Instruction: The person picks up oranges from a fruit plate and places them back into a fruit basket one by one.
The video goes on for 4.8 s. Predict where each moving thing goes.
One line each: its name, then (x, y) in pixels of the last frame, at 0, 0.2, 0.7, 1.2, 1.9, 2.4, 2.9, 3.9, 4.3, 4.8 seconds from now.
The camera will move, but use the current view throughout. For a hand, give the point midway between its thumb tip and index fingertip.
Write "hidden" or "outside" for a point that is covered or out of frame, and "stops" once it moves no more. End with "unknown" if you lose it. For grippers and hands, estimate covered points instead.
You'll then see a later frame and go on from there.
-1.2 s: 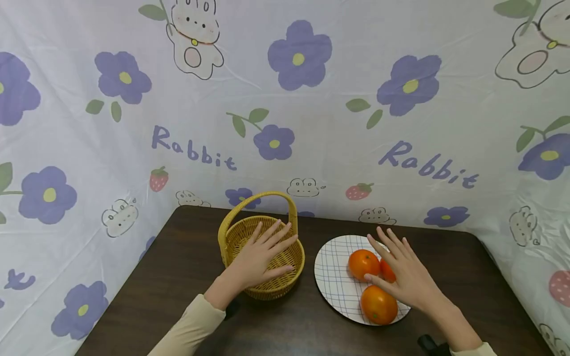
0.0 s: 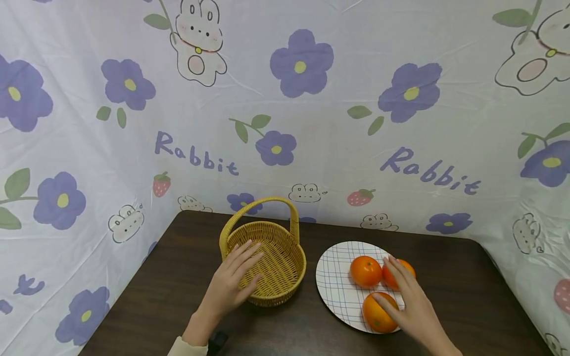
round light orange: (380, 312) (380, 312) (380, 312) (380, 312) (380, 312) (381, 311) (378, 309) (355, 286) (343, 279) (328, 272)
left hand: (268, 256) (257, 256) (239, 252) (239, 252) (242, 260) (242, 261) unknown
right hand: (373, 268) (375, 271) (374, 278) (375, 284) (371, 287) (369, 291) (366, 290) (346, 271) (335, 266) (323, 259)

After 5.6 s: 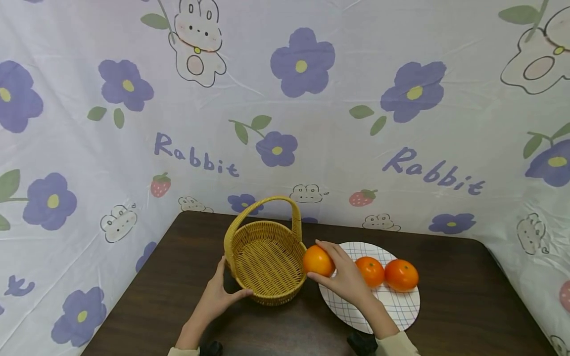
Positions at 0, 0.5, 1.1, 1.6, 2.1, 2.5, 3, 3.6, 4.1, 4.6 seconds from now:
round light orange: (318, 262) (313, 258) (305, 254) (300, 253) (296, 250) (291, 251) (287, 254) stops
right hand: (313, 250) (309, 246) (302, 243) (298, 241) (293, 239) (289, 239) (285, 243) stops

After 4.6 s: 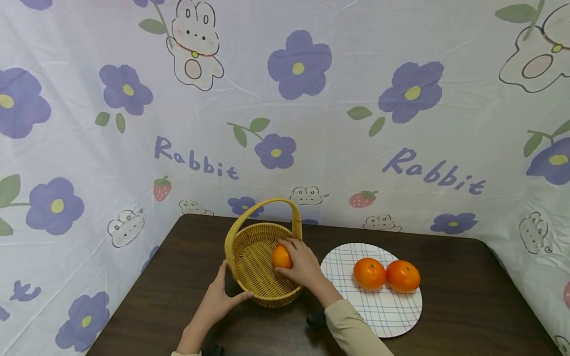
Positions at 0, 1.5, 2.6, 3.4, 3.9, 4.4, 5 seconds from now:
right hand: (282, 247) (298, 247) (321, 244) (345, 244) (360, 246) (374, 247) (390, 250)

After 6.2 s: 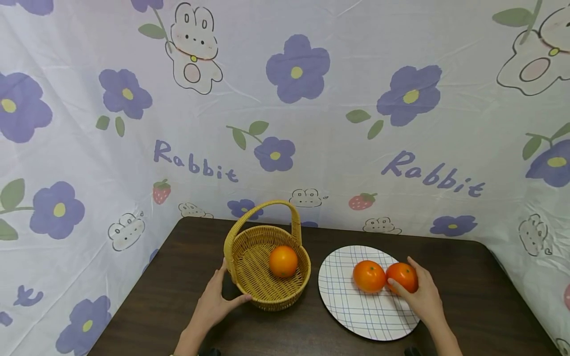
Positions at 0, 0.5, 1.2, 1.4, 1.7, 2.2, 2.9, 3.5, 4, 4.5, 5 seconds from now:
deep reddish orange: (402, 279) (402, 279) (401, 271) (400, 268) (400, 263) (391, 255) (372, 253) (361, 252) (352, 253) (344, 254) (334, 256)

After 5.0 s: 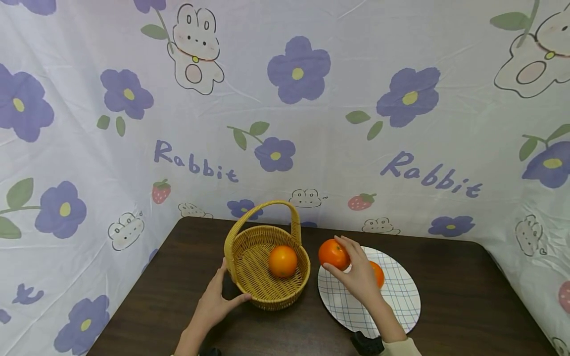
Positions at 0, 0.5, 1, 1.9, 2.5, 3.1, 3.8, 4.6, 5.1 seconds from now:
deep reddish orange: (334, 255) (326, 255) (318, 256) (299, 262) (285, 266) (278, 269) (268, 273) (261, 276) (258, 279)
right hand: (329, 245) (321, 245) (314, 246) (295, 252) (284, 257) (276, 259) (268, 262) (261, 265) (259, 267)

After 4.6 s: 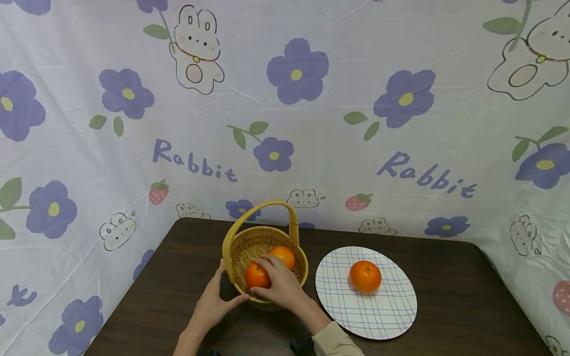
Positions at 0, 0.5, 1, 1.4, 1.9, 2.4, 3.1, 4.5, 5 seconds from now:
right hand: (259, 265) (257, 267) (256, 267) (258, 265) (265, 262) (278, 257) (288, 255) (317, 248) (326, 247)

